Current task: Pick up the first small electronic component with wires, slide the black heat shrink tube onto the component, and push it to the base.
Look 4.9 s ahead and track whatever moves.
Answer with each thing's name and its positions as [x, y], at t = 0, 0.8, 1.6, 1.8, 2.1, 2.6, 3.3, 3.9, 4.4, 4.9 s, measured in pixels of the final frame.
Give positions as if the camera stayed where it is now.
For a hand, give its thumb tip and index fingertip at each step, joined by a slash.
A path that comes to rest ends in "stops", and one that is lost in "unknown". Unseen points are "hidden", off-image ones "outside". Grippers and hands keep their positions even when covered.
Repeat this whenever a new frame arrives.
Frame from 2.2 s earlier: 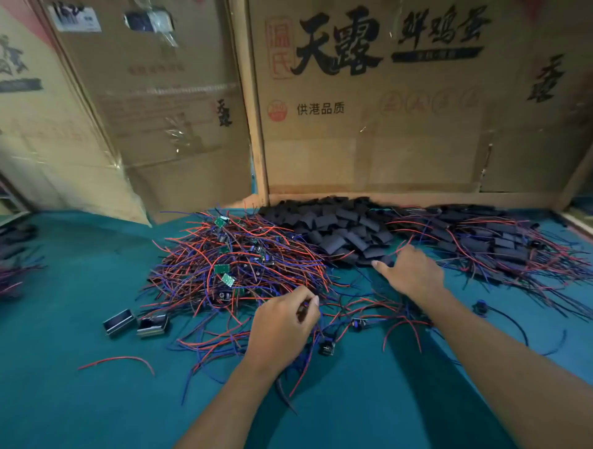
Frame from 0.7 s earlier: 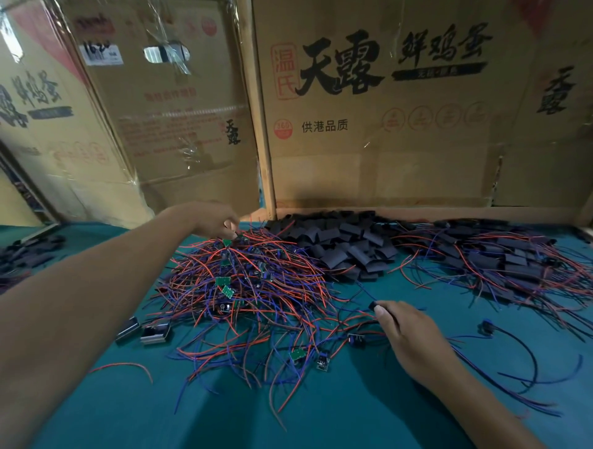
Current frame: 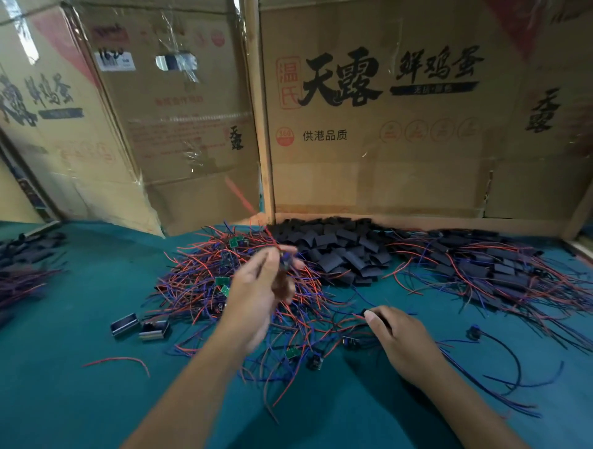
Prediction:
small circuit board with red and blue wires: [285, 260] [276, 281] [272, 279] [269, 282] [253, 277] [257, 279] [260, 285] [284, 296] [304, 300] [324, 305]
black heat shrink tube: [382, 319] [397, 287] [334, 351] [336, 349] [364, 317] [361, 316] [350, 325] [349, 328] [355, 324] [365, 317]
left hand: [275, 254]/[294, 255] [286, 282]/[295, 272] [274, 274]/[294, 272] [301, 284]/[318, 296] [278, 274]/[292, 284] [281, 275]/[295, 285] [284, 277]/[297, 286] [319, 295]/[341, 301] [342, 312]/[348, 296] [318, 299]/[328, 302]
right hand: [367, 312]/[364, 320] [380, 290]/[385, 273] [319, 362]/[318, 344] [321, 359]/[321, 341] [350, 329]/[350, 311] [350, 326]/[352, 311] [346, 335]/[336, 309] [334, 339]/[340, 317] [336, 329]/[341, 315] [351, 325]/[358, 309]

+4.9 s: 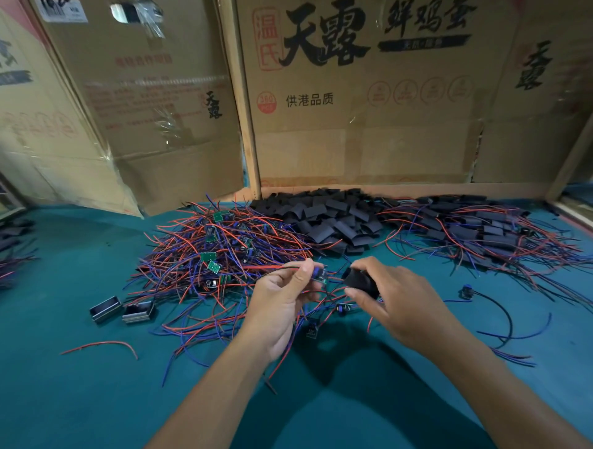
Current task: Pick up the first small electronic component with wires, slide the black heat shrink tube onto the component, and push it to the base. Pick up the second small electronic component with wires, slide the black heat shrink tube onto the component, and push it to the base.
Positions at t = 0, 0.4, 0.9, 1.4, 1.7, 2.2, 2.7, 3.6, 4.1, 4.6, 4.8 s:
small circuit board with red and blue wires: [317, 272] [329, 288] [332, 289] [339, 289] [397, 247] hidden hidden hidden hidden hidden hidden
black heat shrink tube: [360, 281] [345, 292] [346, 292] [348, 293] [404, 249] [468, 203] stops
small circuit board with red and blue wires: hidden hidden hidden hidden hidden hidden hidden hidden [232, 180] [221, 207] [229, 179]
black heat shrink tube: hidden hidden hidden hidden hidden hidden [357, 216] [352, 275] [356, 276] [355, 282] [355, 281]
left hand: [310, 266]/[321, 270] [330, 274]/[328, 279] [331, 288]/[334, 290] [335, 287]/[342, 291] [315, 272]/[331, 274] [322, 273]/[330, 274] [321, 273]/[330, 275] [206, 226]/[208, 210] [237, 177]/[229, 178] [236, 213]/[228, 210] [242, 188]/[234, 183]
right hand: [346, 291]/[353, 274] [330, 304]/[332, 280] [335, 302]/[331, 279] [342, 298]/[340, 283] [400, 254]/[410, 252] [388, 204]/[394, 207] [352, 223]/[361, 213] [342, 271]/[352, 281] [343, 270]/[358, 280] [343, 277]/[355, 286] [342, 276]/[355, 285]

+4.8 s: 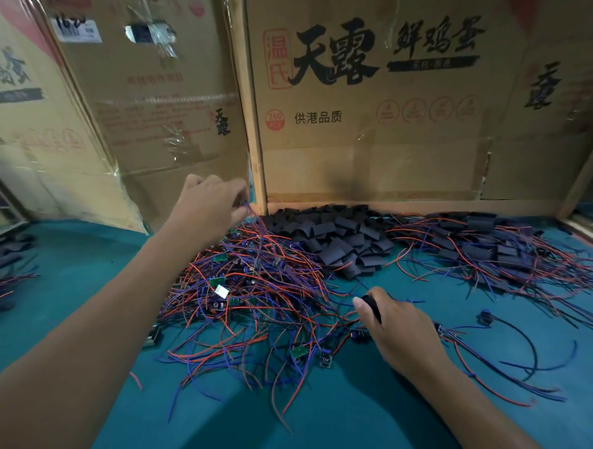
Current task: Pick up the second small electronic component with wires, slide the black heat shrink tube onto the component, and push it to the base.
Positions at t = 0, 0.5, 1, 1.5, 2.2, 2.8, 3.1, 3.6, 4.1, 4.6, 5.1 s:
small circuit board with red and blue wires: [240, 199] [262, 241] [206, 235] [294, 277] [299, 302] [317, 343] [315, 350] [307, 355] [308, 355] [322, 349] [324, 349]
black heat shrink tube: [371, 306] [360, 300] [357, 303] [361, 301] [369, 299] [353, 291] [358, 288] [380, 300] [377, 304] [352, 324] [335, 326]
left hand: [253, 208]/[245, 203] [274, 255]/[257, 251] [213, 218]/[208, 238] [306, 274]/[308, 270] [304, 276]/[311, 292] [344, 311]/[355, 329] [339, 310]/[348, 330] [319, 303]/[333, 308] [330, 303]/[332, 312] [331, 314]/[334, 328] [324, 295]/[323, 307]
right hand: [357, 302]/[370, 310] [345, 298]/[358, 295] [348, 301]/[354, 292] [352, 298]/[361, 298] [360, 302]/[358, 306] [351, 300]/[336, 305] [356, 298]/[344, 300] [364, 313]/[363, 291] [361, 317]/[364, 293] [337, 340]/[342, 317] [325, 330]/[328, 312]

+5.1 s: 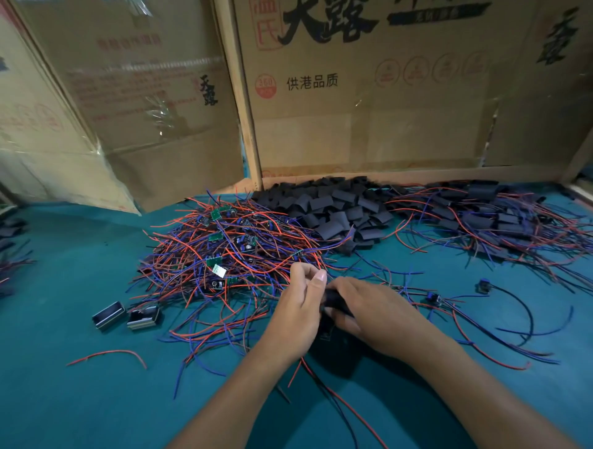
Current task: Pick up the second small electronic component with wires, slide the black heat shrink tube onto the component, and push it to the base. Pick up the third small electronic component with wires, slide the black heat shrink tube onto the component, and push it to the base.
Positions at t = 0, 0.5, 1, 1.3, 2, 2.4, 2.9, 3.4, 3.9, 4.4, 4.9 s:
small circuit board with red and blue wires: [323, 324] [332, 304] [346, 297] [345, 296] [341, 299] [337, 304] [366, 260] hidden hidden hidden hidden
black heat shrink tube: [335, 301] [376, 271] [368, 290] [364, 295] [356, 301] [344, 304] [371, 260] hidden hidden hidden hidden
black heat shrink tube: hidden hidden hidden hidden hidden hidden hidden hidden [379, 242] [402, 277] [403, 281]
left hand: [323, 271]/[322, 283] [358, 316]/[344, 291] [349, 305]/[348, 285] [353, 306]/[345, 290] [339, 302]/[328, 303] [345, 305]/[326, 309] [333, 282]/[330, 262] [310, 267]/[304, 252] [306, 267]/[304, 258] [234, 238]/[235, 232] [221, 264]/[218, 254]
right hand: [324, 306]/[327, 288] [357, 272]/[368, 265] [354, 309]/[355, 281] [351, 313]/[351, 288] [342, 317]/[343, 293] [345, 315]/[335, 299] [384, 272]/[366, 250] [382, 217]/[392, 216] [374, 245]/[387, 250] [393, 282]/[388, 275] [393, 277]/[385, 286]

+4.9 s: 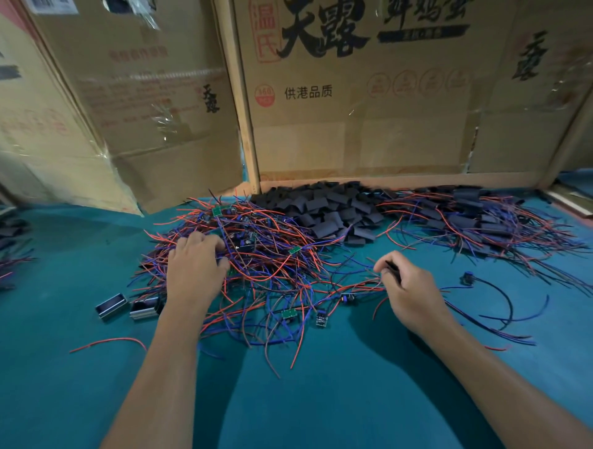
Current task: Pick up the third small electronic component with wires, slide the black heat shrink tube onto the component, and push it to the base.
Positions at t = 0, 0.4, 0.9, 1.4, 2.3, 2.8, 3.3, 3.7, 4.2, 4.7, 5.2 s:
small circuit board with red and blue wires: [295, 251] [295, 251] [289, 233] [282, 213] [253, 215] [284, 218] [312, 256] [296, 231] [300, 238] [305, 253] [278, 272]
black heat shrink tube: [393, 271] [391, 273] [386, 274] [387, 268] [330, 307] [352, 294] [361, 286] [357, 283] [344, 299] [346, 287] [357, 288]
left hand: [221, 257]/[218, 249] [311, 289]/[307, 285] [294, 252]/[288, 250] [286, 220]/[284, 212] [251, 214]/[255, 223] [285, 220]/[287, 228] [330, 243]/[347, 244] [300, 229]/[320, 231] [303, 229]/[320, 232] [322, 237]/[341, 242] [330, 252]/[364, 252]
right hand: [383, 268]/[376, 276] [375, 265]/[375, 278] [369, 269]/[369, 274] [371, 267]/[369, 262] [309, 318]/[308, 313] [319, 296]/[326, 295] [334, 280]/[333, 295] [340, 281]/[338, 291] [318, 306]/[335, 305] [335, 285]/[329, 296] [334, 283]/[348, 297]

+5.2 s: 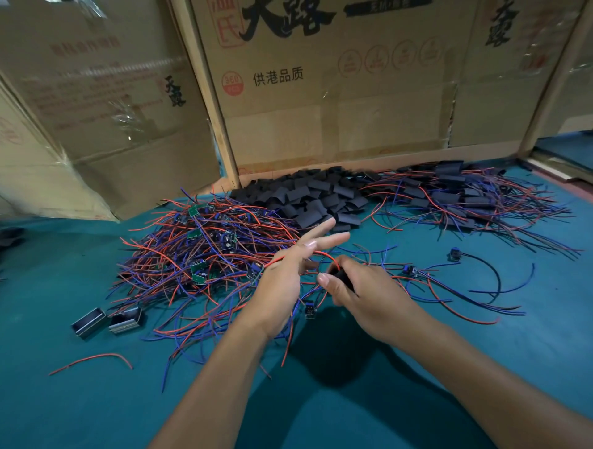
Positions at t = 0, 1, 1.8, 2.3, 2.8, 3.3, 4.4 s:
small circuit board with red and blue wires: [257, 269] [295, 253] [326, 262] [345, 257] [342, 265] [343, 262] [346, 261]
black heat shrink tube: [342, 277] [367, 251] [360, 262] [360, 264] [355, 268] [354, 268] [361, 263]
left hand: [310, 242]/[346, 239] [344, 256]/[345, 253] [328, 248]/[323, 255] [334, 254]/[334, 251] [343, 262]/[342, 261] [342, 257]/[335, 260] [345, 264]/[341, 264]
right hand: [317, 274]/[333, 286] [348, 245]/[353, 255] [342, 270]/[346, 259] [338, 276]/[339, 251] [332, 281]/[328, 253] [329, 278]/[325, 247] [347, 273]/[344, 270]

